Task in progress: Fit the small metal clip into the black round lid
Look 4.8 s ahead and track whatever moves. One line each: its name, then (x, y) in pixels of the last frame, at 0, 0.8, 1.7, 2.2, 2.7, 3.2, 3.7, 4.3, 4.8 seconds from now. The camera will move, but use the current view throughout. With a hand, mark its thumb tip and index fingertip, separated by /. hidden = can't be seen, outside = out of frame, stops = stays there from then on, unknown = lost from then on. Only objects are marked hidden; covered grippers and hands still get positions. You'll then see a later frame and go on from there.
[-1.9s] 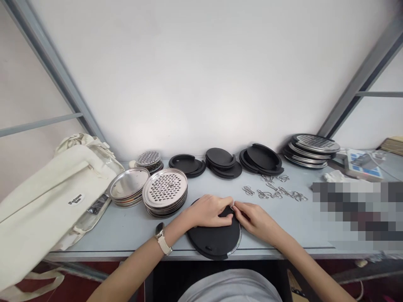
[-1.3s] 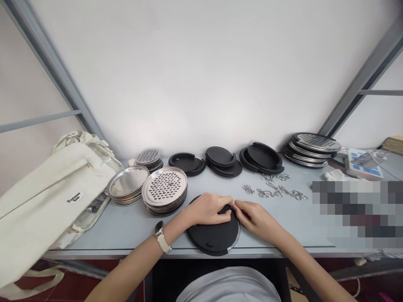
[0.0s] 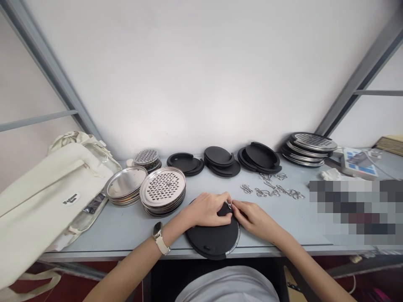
small metal clip: (230, 205) (230, 205) (231, 205) (231, 206) (230, 206) (230, 204) (231, 205) (236, 199) (231, 203)
left hand: (230, 216)/(229, 206) (229, 216)/(225, 212) (228, 216)/(224, 213) (229, 217)/(223, 214) (229, 216)/(223, 213) (229, 216)/(224, 214) (230, 216)/(224, 214) (226, 210)/(225, 205) (229, 217)/(225, 212)
right hand: (233, 207)/(236, 219) (232, 207)/(235, 218) (233, 208)/(238, 218) (233, 208)/(237, 218) (233, 208)/(236, 219) (233, 207)/(236, 218) (232, 207)/(238, 219) (237, 200)/(247, 211) (232, 207)/(234, 218)

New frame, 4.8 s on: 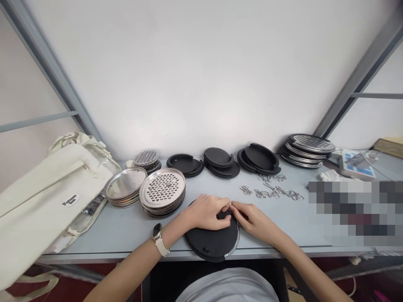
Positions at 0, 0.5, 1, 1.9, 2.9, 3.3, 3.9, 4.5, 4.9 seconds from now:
left hand: (228, 219)/(224, 213) (228, 218)/(224, 213) (228, 216)/(224, 213) (227, 216)/(223, 212) (228, 216)/(224, 212) (227, 216)/(224, 212) (228, 216)/(223, 212) (225, 210)/(223, 208) (225, 210)/(222, 208)
right hand: (231, 208)/(233, 219) (232, 210)/(236, 220) (233, 210)/(239, 220) (233, 210)/(239, 221) (232, 209)/(232, 218) (234, 212)/(232, 216) (235, 212)/(235, 218) (233, 201)/(240, 209) (231, 205)/(235, 213)

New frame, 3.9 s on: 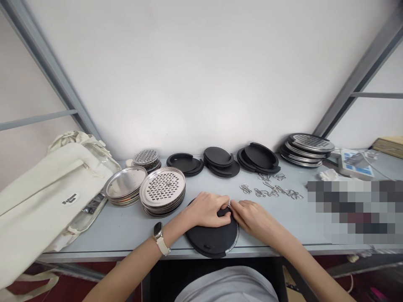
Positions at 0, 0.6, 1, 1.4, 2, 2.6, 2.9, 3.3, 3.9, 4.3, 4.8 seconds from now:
small metal clip: (229, 206) (232, 198) (229, 200) (228, 201) (228, 203) (229, 203) (229, 203) (230, 204) (230, 204) (230, 205) (228, 202)
left hand: (228, 215)/(224, 211) (225, 209)/(223, 207) (226, 209)/(223, 207) (226, 210)/(223, 208) (227, 211)/(226, 205) (227, 211)/(224, 210) (227, 212)/(225, 210) (227, 212)/(224, 210) (227, 212)/(224, 210) (226, 210)/(224, 210) (226, 208)/(228, 201)
right hand: (235, 211)/(235, 217) (233, 199)/(240, 207) (231, 204)/(235, 211) (230, 203)/(233, 212) (231, 206)/(233, 213) (231, 206)/(234, 214) (231, 206)/(235, 215) (231, 207)/(235, 214) (231, 208)/(238, 216) (232, 208)/(239, 216) (232, 205)/(236, 213)

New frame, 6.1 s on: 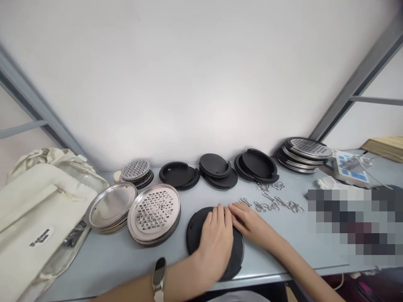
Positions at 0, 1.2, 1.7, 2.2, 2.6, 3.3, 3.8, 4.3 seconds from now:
small metal clip: hidden (227, 212) (228, 217) (227, 219) (229, 219) (231, 221) stops
left hand: (227, 229)/(229, 213) (243, 265)/(240, 238) (238, 268)/(239, 248) (239, 275)/(240, 255) (239, 278)/(239, 254) (241, 282)/(240, 255) (241, 281)/(241, 254) (241, 280)/(243, 250)
right hand: (230, 214)/(230, 221) (230, 216)/(233, 223) (233, 220)/(238, 229) (231, 220)/(241, 232) (232, 220)/(238, 230) (234, 223)/(241, 232) stops

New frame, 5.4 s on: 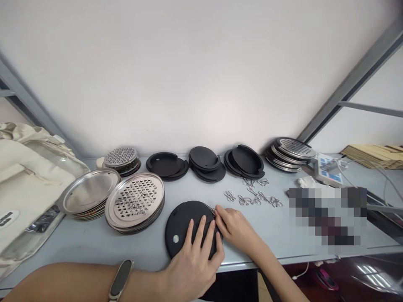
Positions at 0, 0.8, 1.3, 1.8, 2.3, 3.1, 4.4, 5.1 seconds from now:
right hand: (218, 215)/(218, 221) (222, 220)/(221, 225) (226, 221)/(222, 227) (216, 213)/(216, 219) stops

